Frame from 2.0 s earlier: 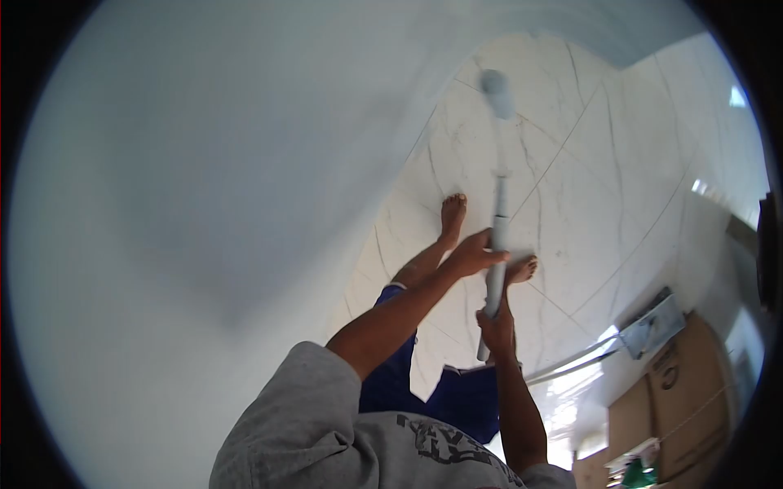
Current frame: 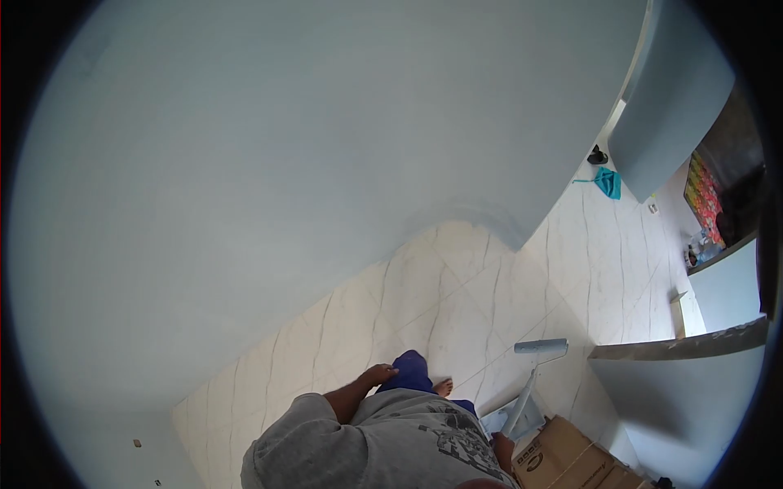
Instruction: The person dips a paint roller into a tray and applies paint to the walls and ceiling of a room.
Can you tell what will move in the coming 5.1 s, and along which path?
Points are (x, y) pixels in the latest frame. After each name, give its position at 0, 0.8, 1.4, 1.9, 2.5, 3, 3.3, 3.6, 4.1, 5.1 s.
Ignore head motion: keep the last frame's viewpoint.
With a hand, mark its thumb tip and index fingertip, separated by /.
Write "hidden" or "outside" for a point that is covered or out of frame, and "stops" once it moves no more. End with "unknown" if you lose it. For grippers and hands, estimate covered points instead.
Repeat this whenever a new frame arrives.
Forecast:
paint roller with extension pole: (529, 389) (558, 331) (556, 333) (500, 354) (309, 408) (191, 435) (179, 438) (167, 433) (168, 406) (183, 388)
left hand: (396, 369)/(392, 371) (463, 318)/(454, 312) (456, 441)/(458, 445) (429, 476)/(427, 478) (280, 466)/(270, 453) (191, 462)/(202, 460) (185, 463)/(190, 462) (168, 459)/(173, 460) (167, 434)/(172, 438) (184, 417)/(189, 417)
right hand: (492, 435)/(495, 436) (584, 324)/(585, 327) (588, 291)/(590, 294) (483, 326)/(486, 330) (303, 405)/(308, 411) (209, 438)/(213, 446) (196, 445)/(200, 452) (181, 442)/(182, 446) (178, 421)/(178, 421) (191, 404)/(190, 404)

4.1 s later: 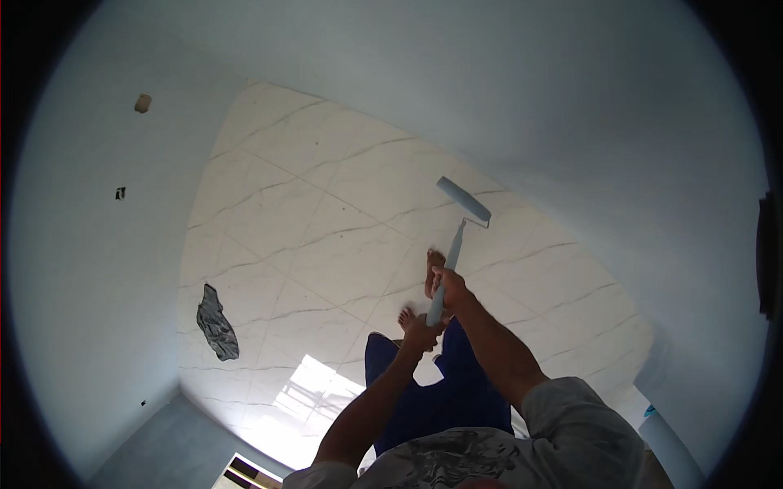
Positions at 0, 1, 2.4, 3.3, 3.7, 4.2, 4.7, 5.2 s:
paint roller with extension pole: (458, 242) (443, 185) (459, 177) (441, 178) (473, 184) (448, 176) (465, 183) (435, 172)
left hand: (448, 324)/(438, 324) (427, 250)/(423, 247) (437, 295)/(426, 272) (433, 247)/(429, 236) (457, 326)/(439, 301) (444, 263)/(436, 247) (457, 309)/(441, 284) (435, 238)/(426, 226)
right hand: (434, 267)/(438, 272) (424, 212)/(428, 215) (435, 220)/(440, 227) (428, 201)/(432, 205) (446, 235)/(451, 240) (435, 210)/(439, 215) (447, 233)/(451, 234) (426, 196)/(432, 201)

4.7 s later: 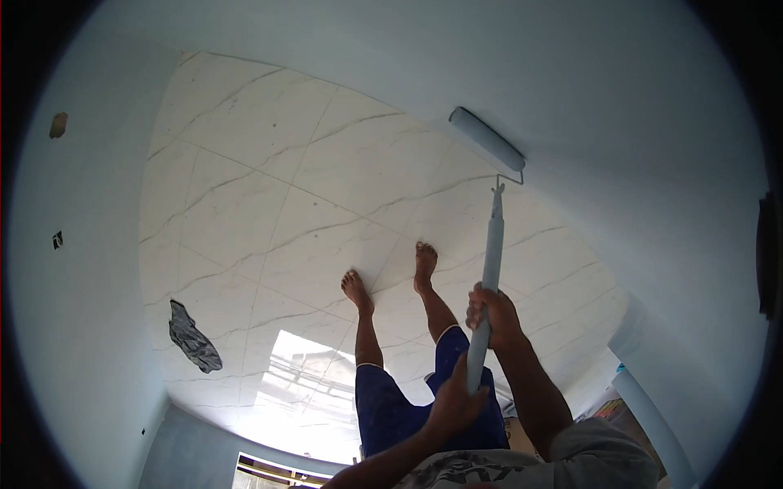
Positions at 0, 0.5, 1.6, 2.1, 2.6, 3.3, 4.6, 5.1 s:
paint roller with extension pole: (497, 220) (442, 180) (493, 215) (446, 182) (474, 211) (412, 184) (275, 189) (295, 125)
left hand: (484, 386)/(463, 351) (447, 274)/(432, 252) (478, 406)/(460, 365) (443, 294)/(433, 267) (460, 387)/(441, 349) (422, 321)/(410, 300) (275, 232)/(274, 239) (292, 165)/(282, 170)
right hand: (473, 290)/(478, 291) (429, 208)/(436, 215) (463, 295)/(471, 299) (425, 221)/(432, 225) (444, 281)/(451, 286) (394, 224)/(396, 233) (212, 337)/(226, 336) (224, 270)/(232, 269)

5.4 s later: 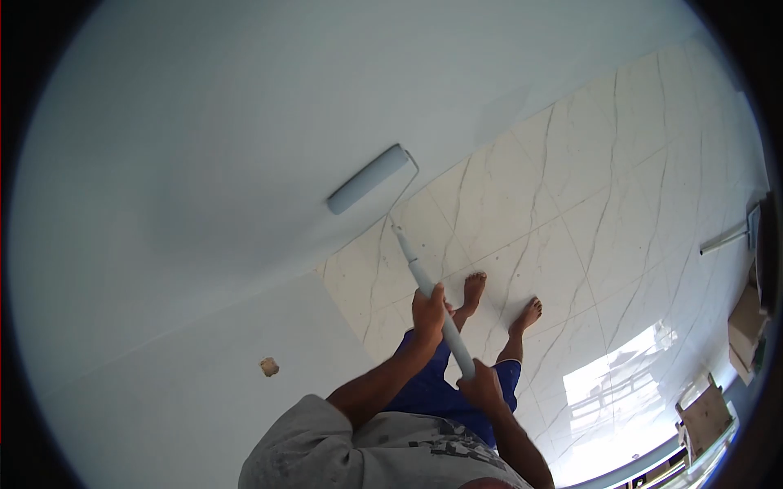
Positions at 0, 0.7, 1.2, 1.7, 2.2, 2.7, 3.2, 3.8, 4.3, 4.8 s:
paint roller with extension pole: (406, 248) (419, 238) (423, 232) (244, 259) (407, 245) (437, 225) (317, 283) (418, 249) (545, 218) (608, 137)
left hand: (440, 286)/(439, 292) (450, 270)/(448, 277) (450, 263)/(450, 274) (331, 334)/(322, 329) (442, 285)/(438, 288) (457, 248)/(456, 257) (376, 332)/(368, 328) (444, 272)/(442, 277) (556, 246)/(552, 254) (608, 156)/(607, 163)
right hand: (460, 381)/(469, 371) (463, 361)/(469, 353) (464, 351)/(471, 345) (417, 403)/(425, 386) (460, 372)/(467, 363) (463, 325)/(468, 321) (421, 405)/(428, 393) (459, 353)/(465, 346) (568, 334)/(573, 329) (648, 212)/(646, 210)

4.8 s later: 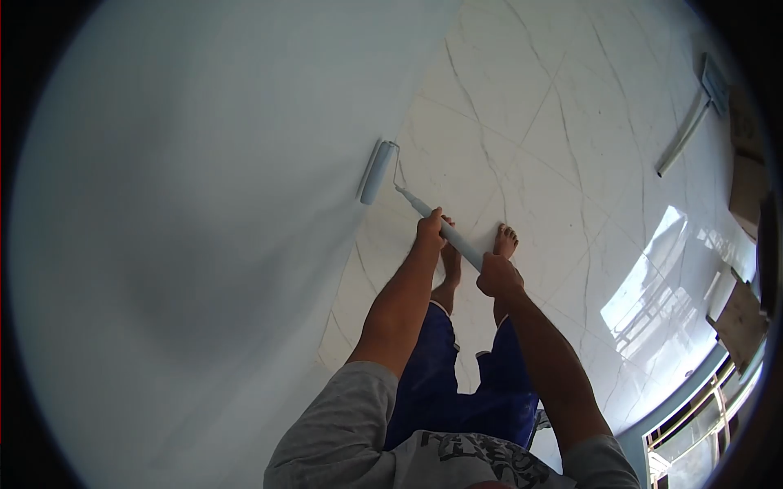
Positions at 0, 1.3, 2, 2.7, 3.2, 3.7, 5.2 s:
paint roller with extension pole: (415, 202) (415, 182) (250, 280) (416, 169) (357, 198) (326, 190) (365, 174)
left hand: (438, 206)/(441, 214) (444, 199)/(444, 204) (393, 315)/(375, 307) (449, 187)/(451, 194) (445, 230)/(443, 234) (440, 228)/(425, 227) (464, 205)/(457, 212)
right hand: (488, 277)/(490, 267) (492, 259)/(494, 253) (526, 385)/(532, 362) (503, 260)/(506, 250) (541, 337)/(544, 318) (553, 358)/(559, 334) (573, 331)/(575, 313)

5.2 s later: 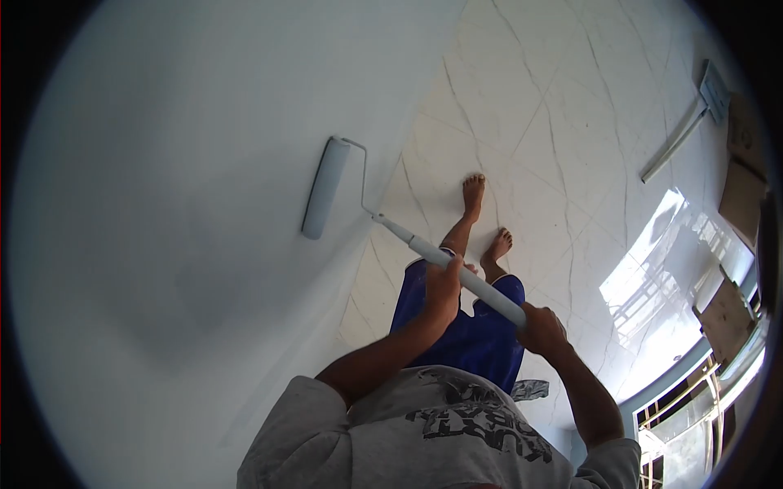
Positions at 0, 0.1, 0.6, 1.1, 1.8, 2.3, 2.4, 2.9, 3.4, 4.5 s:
paint roller with extension pole: (400, 231) (413, 217) (438, 191) (432, 161) (436, 164) (425, 170) (436, 162) (383, 108) (436, 146) (475, 72)
left hand: (459, 255)/(455, 255) (460, 238)/(459, 242) (463, 201)/(464, 206) (500, 188)/(493, 191) (496, 192)/(491, 197) (494, 203)/(492, 209) (487, 194)/(490, 203) (568, 166)/(511, 150) (512, 176)/(497, 175) (509, 91)/(511, 99)
right hand: (522, 326)/(525, 315) (519, 303)/(519, 293) (503, 251)/(507, 246) (571, 278)/(573, 266) (572, 273)/(570, 262) (568, 291)/(568, 275) (563, 276)/(562, 263) (609, 297)/(604, 277) (585, 262)/(585, 251) (587, 147)/(582, 144)

